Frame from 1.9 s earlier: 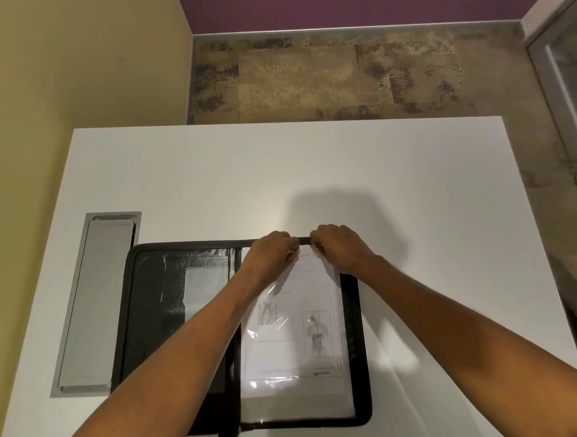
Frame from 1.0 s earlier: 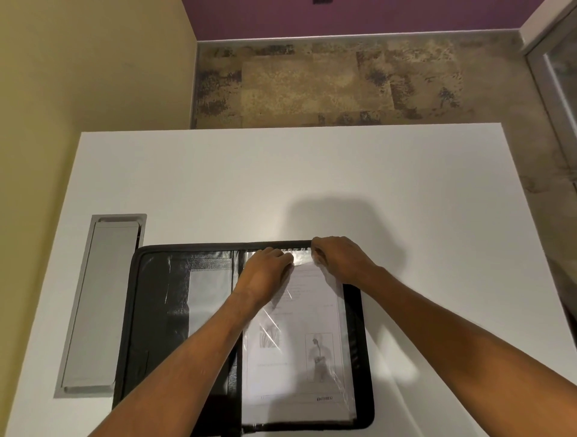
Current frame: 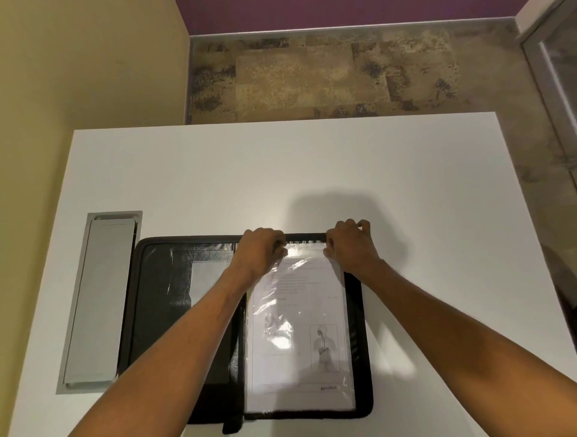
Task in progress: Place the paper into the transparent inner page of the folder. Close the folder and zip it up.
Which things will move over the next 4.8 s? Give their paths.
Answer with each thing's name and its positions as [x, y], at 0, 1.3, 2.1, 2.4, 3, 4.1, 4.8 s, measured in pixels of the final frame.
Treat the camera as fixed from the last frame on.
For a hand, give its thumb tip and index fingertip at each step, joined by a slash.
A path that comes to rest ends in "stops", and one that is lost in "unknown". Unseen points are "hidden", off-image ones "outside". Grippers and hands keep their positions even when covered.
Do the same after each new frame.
black zip portfolio folder with blue stripe: [247, 328] [247, 328] [250, 329] [275, 331] [318, 358] [386, 331] [382, 331]
printed white paper sheet: [298, 330] [310, 418] [310, 418] [310, 418] [310, 418] hidden hidden
left hand: [286, 247]/[283, 246] [245, 332]/[233, 302] [163, 368]/[145, 365] [181, 371]/[168, 367] [208, 382]/[201, 408] outside/[343, 414] outside
right hand: [328, 245]/[331, 246] [333, 379]/[333, 343] [353, 415]/[354, 372] [381, 405]/[382, 367] [387, 406]/[393, 368] [449, 374]/[447, 357] outside

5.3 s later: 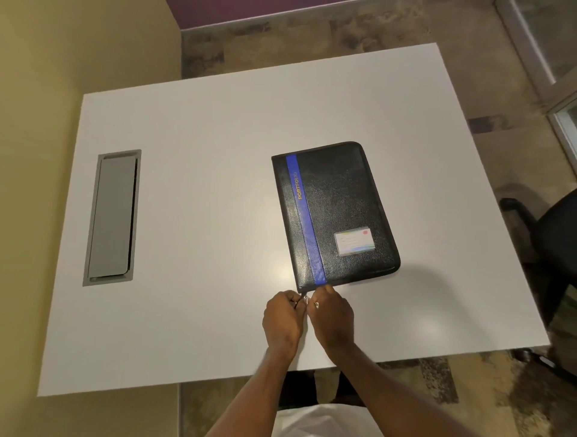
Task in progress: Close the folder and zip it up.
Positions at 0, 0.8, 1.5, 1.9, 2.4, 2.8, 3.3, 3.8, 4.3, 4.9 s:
left hand: [304, 300]/[303, 304] [296, 301]/[293, 308] [348, 285]/[356, 274] [349, 283]/[353, 282] [364, 280]/[359, 282] [361, 282]/[360, 279] [352, 285]/[351, 286] [358, 277]/[356, 277] [340, 286]/[348, 281] [361, 282]/[356, 287]
right hand: [310, 309]/[315, 309] [381, 285]/[381, 289] [385, 282]/[382, 286] [393, 282]/[392, 287] [395, 283]/[390, 290] [394, 284]/[390, 280] [387, 285]/[381, 284] [384, 282]/[379, 282] [399, 278]/[399, 284] [414, 260]/[414, 261]

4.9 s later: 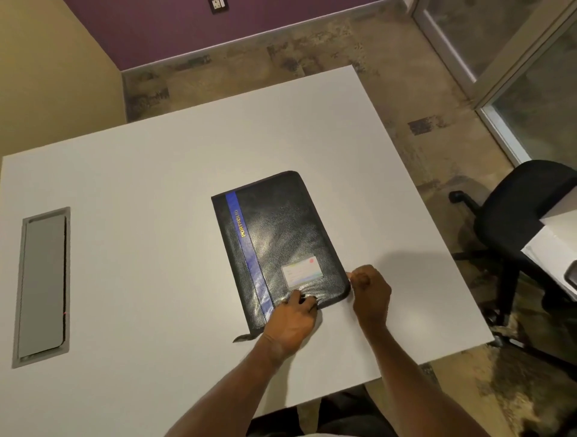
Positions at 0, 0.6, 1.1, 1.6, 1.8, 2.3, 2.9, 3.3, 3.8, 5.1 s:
left hand: [304, 313]/[303, 318] [302, 327]/[303, 324] [302, 263]/[286, 229] [299, 266]/[281, 228] [299, 265]/[282, 228] [299, 270]/[282, 234] [300, 270]/[281, 233] [297, 264]/[279, 227] [233, 227]/[203, 225] [228, 202]/[220, 199]
right hand: [356, 279]/[354, 281] [332, 232]/[331, 232] [328, 215]/[318, 214] [314, 200]/[313, 197] [306, 186]/[305, 182] [288, 169]/[283, 168] [274, 171]/[272, 162] [256, 175]/[255, 163] [260, 171]/[262, 162] [264, 181]/[268, 176]

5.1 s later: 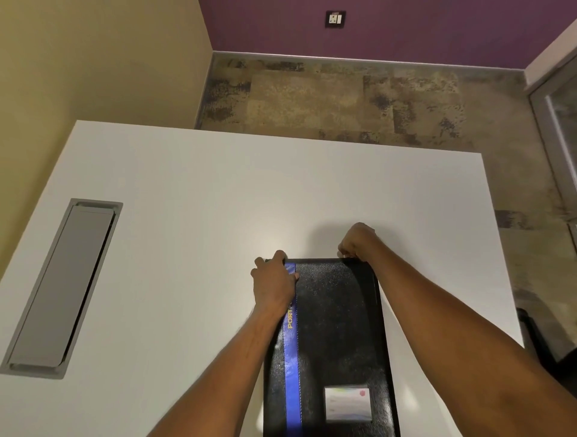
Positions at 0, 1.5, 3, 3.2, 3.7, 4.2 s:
black zip portfolio folder with blue stripe: [330, 347] [333, 355] [332, 369] [334, 370] [330, 370] [254, 306]
left hand: [295, 274]/[286, 264] [288, 273]/[290, 267] [288, 344]/[273, 340] [292, 372]/[277, 368] [276, 394]/[273, 367] [201, 327]/[196, 308]
right hand: [341, 258]/[347, 255] [362, 270]/[373, 265] [369, 347]/[391, 327] [376, 384]/[400, 362] [371, 405]/[384, 389] [294, 333]/[310, 314]

